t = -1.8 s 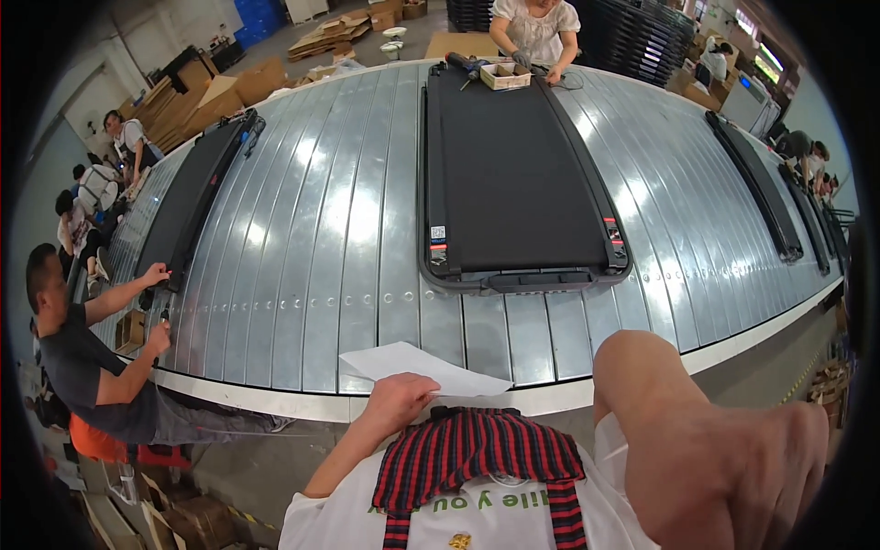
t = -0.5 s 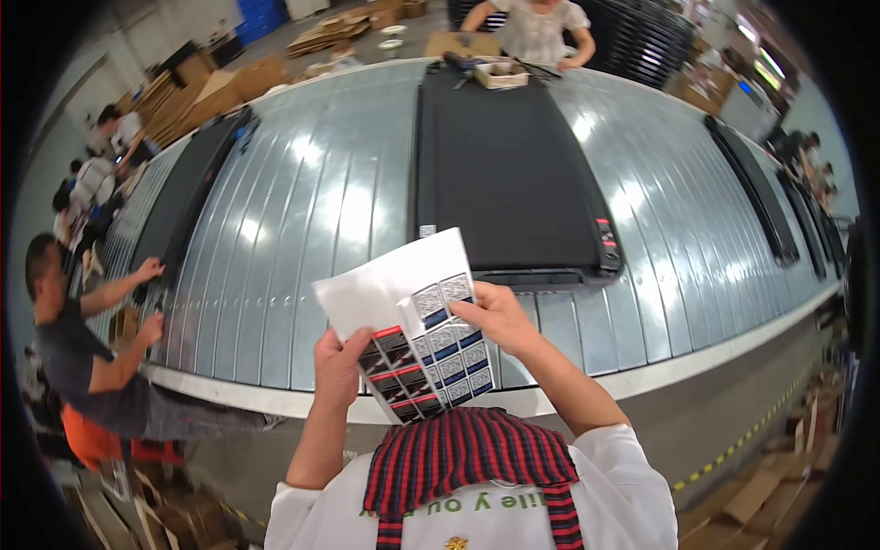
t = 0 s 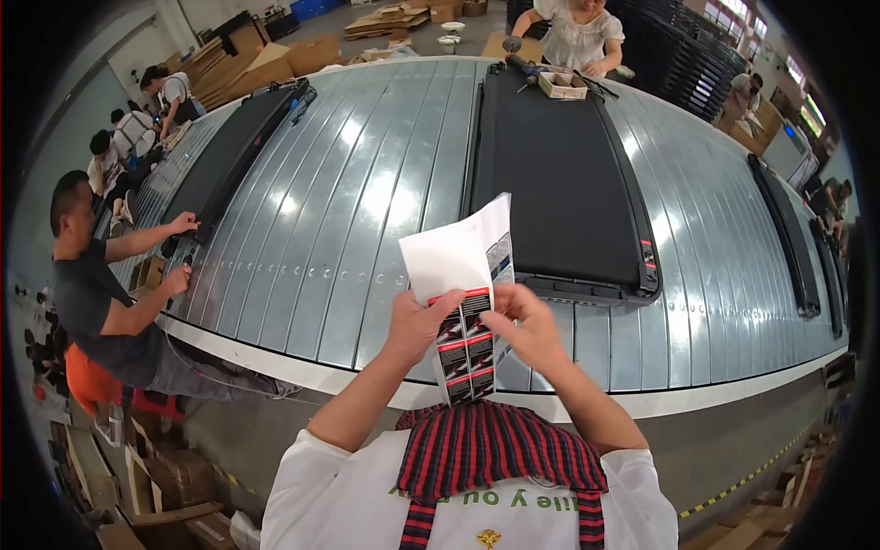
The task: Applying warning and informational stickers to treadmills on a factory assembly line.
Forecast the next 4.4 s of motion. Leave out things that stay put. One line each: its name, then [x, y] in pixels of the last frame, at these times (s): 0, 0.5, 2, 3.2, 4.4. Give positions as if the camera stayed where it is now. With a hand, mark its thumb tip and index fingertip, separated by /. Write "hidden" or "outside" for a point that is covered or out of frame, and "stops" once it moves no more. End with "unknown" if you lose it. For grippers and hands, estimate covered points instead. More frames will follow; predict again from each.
white sticker backing sheets: [461, 296] [465, 276] [457, 263] [484, 298] [535, 359]
red and black warning sticker: hidden [491, 266] [504, 265] [539, 183] [555, 288]
left hand: [456, 292]/[459, 291] [452, 263]/[454, 262] [437, 256]/[446, 261] [461, 289]/[468, 286] [521, 345]/[512, 338]
right hand: [494, 310]/[496, 292] [479, 289]/[488, 275] [524, 267]/[518, 273] [543, 255]/[550, 206] [575, 329]/[572, 282]

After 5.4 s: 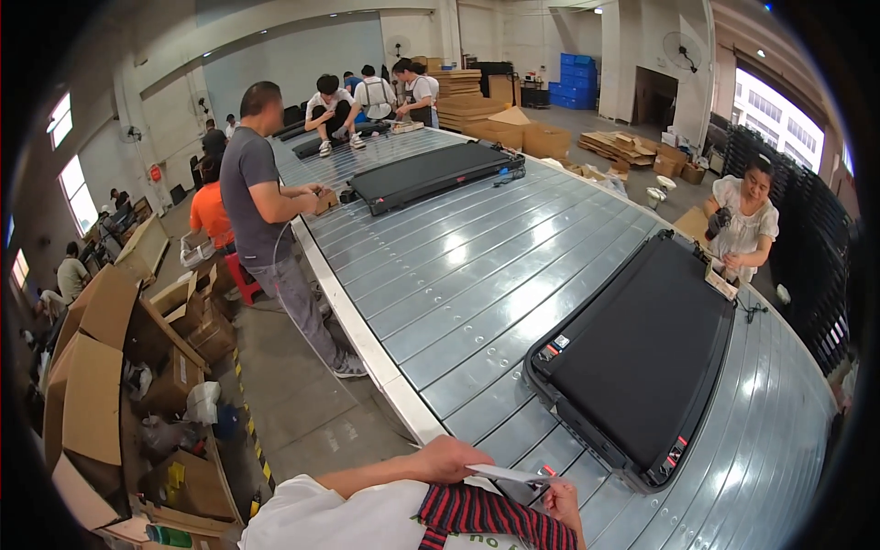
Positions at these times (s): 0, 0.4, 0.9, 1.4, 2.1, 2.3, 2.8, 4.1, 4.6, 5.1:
white sticker backing sheets: [509, 481] [524, 494] [527, 499] [526, 500] [521, 498] [521, 499] [526, 501] [520, 504] [439, 476] [305, 412]
red and black warning sticker: [546, 472] [554, 491] [550, 495] [554, 495] [533, 475] [537, 471] [543, 473] [535, 470] [486, 449] [364, 383]
left hand: [475, 471]/[491, 466] [485, 482]/[500, 479] [483, 484]/[506, 481] [481, 486]/[504, 484] [485, 488]/[492, 487] [485, 488]/[493, 487] [488, 489]/[495, 486] [471, 494]/[491, 491] [406, 469]/[417, 464] [292, 418]/[301, 407]
right hand: [552, 478]/[549, 483] [561, 489]/[560, 498] [563, 488]/[554, 495] [565, 498]/[561, 496] [549, 480]/[544, 485] [554, 479]/[546, 478] [558, 479]/[550, 481] [545, 472]/[546, 475] [490, 448]/[491, 452] [371, 383]/[373, 386]

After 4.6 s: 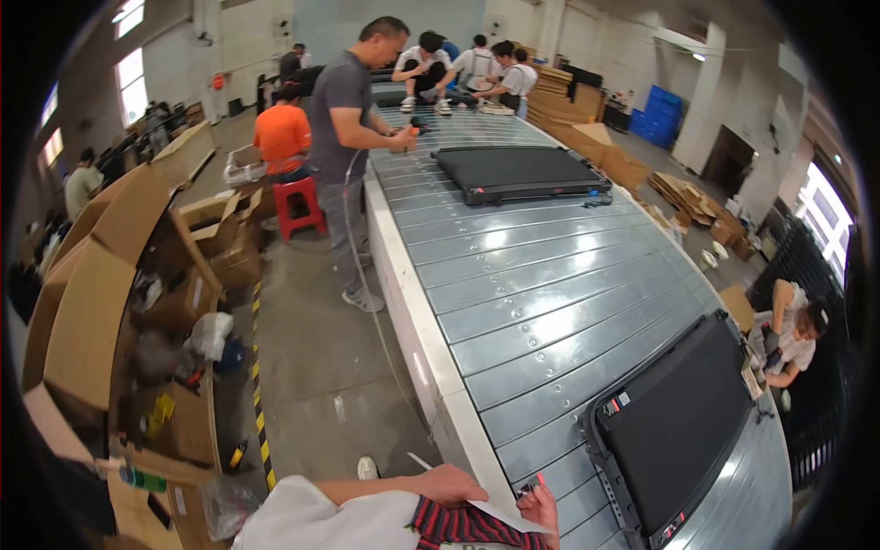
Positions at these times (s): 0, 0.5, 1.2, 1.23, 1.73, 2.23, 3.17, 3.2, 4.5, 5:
white sticker backing sheets: [503, 517] [364, 418] [362, 292] [365, 288] [400, 250] [420, 207] [457, 199] stops
red and black warning sticker: [531, 485] [423, 386] [415, 287] [416, 283] [453, 262] [470, 215] [485, 202] stops
left hand: [469, 504]/[482, 501] [345, 421]/[360, 411] [341, 296]/[356, 288] [344, 291]/[359, 284] [384, 245]/[395, 244] [411, 201]/[416, 203] [460, 196]/[464, 195] [461, 196]/[464, 195] [469, 199]/[470, 199] [468, 200]/[471, 200]
right hand: [536, 486]/[535, 490] [434, 390]/[435, 394] [424, 288]/[423, 290] [424, 283]/[424, 285] [458, 265]/[458, 268] [476, 218]/[474, 221] [493, 202]/[493, 207] [493, 202]/[493, 207] [494, 204]/[493, 207] [492, 203]/[500, 209]

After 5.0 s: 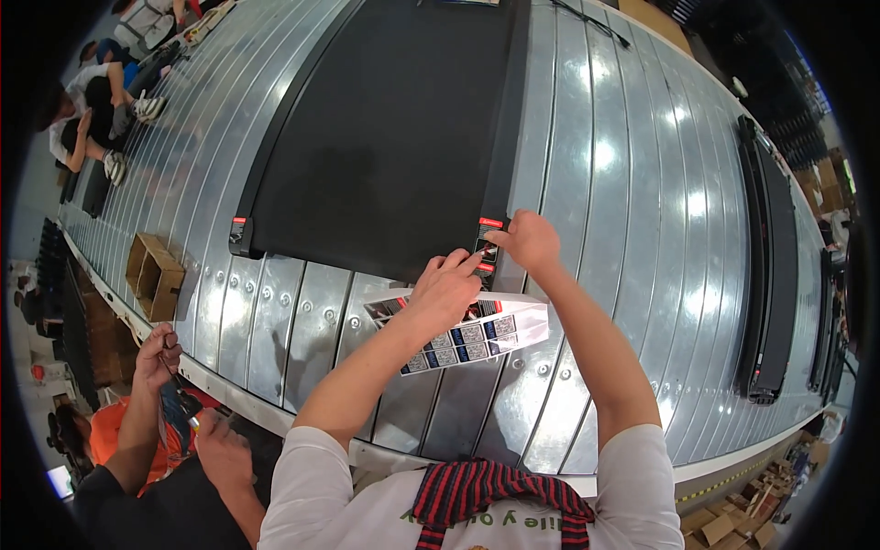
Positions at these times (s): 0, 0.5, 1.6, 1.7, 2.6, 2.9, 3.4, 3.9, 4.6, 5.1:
white sticker backing sheets: [459, 331] [463, 334] outside outside outside outside [565, 473] [614, 485] [617, 522] [629, 530]
blue and white QR code sticker: hidden hidden hidden hidden hidden hidden [695, 477] [582, 541] [661, 515] [708, 491]
left hand: [468, 301]/[468, 291] [472, 306]/[469, 296] outside/[591, 531] outside/[591, 541] outside/[585, 535] outside/[582, 524] [556, 492]/[555, 459] [605, 501]/[607, 480] [593, 509]/[595, 484] unknown
right hand: [490, 237]/[512, 233] [483, 245]/[503, 253] outside outside outside [619, 548]/[616, 540] [682, 494]/[678, 487] [600, 536]/[608, 532] [665, 513]/[716, 509] [668, 516]/[708, 506]

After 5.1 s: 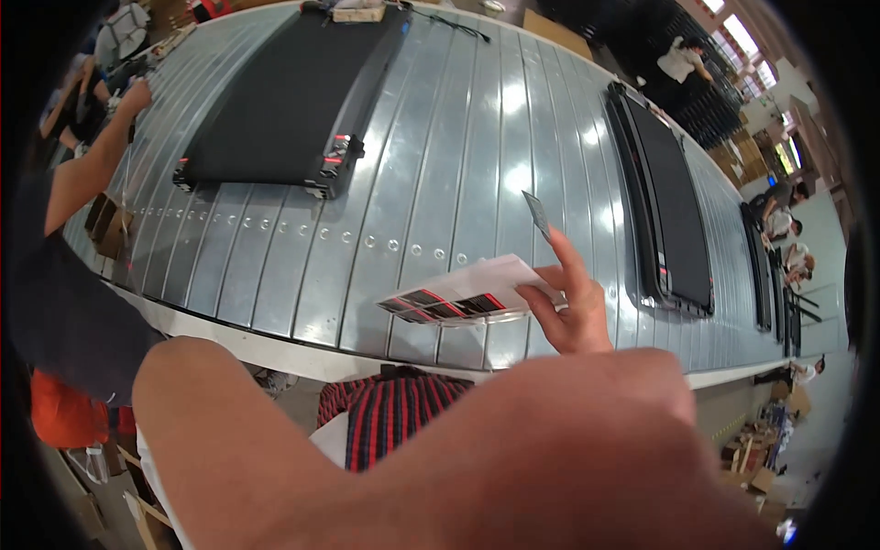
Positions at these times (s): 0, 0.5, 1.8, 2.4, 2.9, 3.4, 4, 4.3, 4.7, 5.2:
white sticker backing sheets: [467, 294] [473, 303] [462, 330] [432, 392] [308, 395] [236, 359] [168, 290] [161, 257] [159, 217] [164, 203]
blue and white QR code sticker: [536, 214] [527, 234] [507, 268] [447, 352] [250, 352] [212, 268] [153, 209] [164, 169] [167, 142] [170, 141]
left hand: [492, 519]/[570, 514] [489, 539]/outside unknown
right hand: [526, 289]/[547, 225] [522, 302]/[534, 246] [503, 326]/[507, 273] [475, 368]/[463, 338] [337, 374]/[300, 339] [270, 288]/[269, 271] [211, 226]/[217, 223] [204, 179]/[209, 180] [201, 150]/[203, 154] [202, 151]/[203, 154]

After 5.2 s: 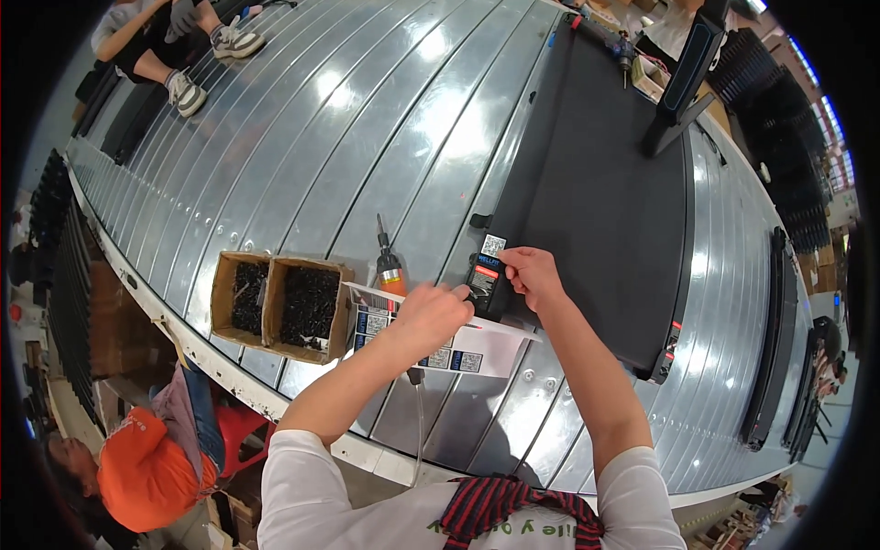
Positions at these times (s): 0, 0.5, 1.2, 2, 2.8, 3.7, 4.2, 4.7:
white sticker backing sheets: [443, 341] [442, 336] [449, 327] [447, 328] [460, 373] [559, 499] [603, 530] [609, 533]
left hand: [453, 314]/[455, 315] [457, 308]/[456, 306] [469, 298]/[462, 294] [471, 299]/[463, 293] [450, 376]/[451, 372] [547, 528]/[542, 518] outside/[609, 546] outside
right hand: [501, 252]/[503, 258] [503, 254]/[503, 260] [501, 254]/[500, 258] [502, 255]/[501, 258] [469, 277]/[486, 248] [578, 483]/[573, 474] [594, 525]/[591, 512] [595, 528]/[594, 516]

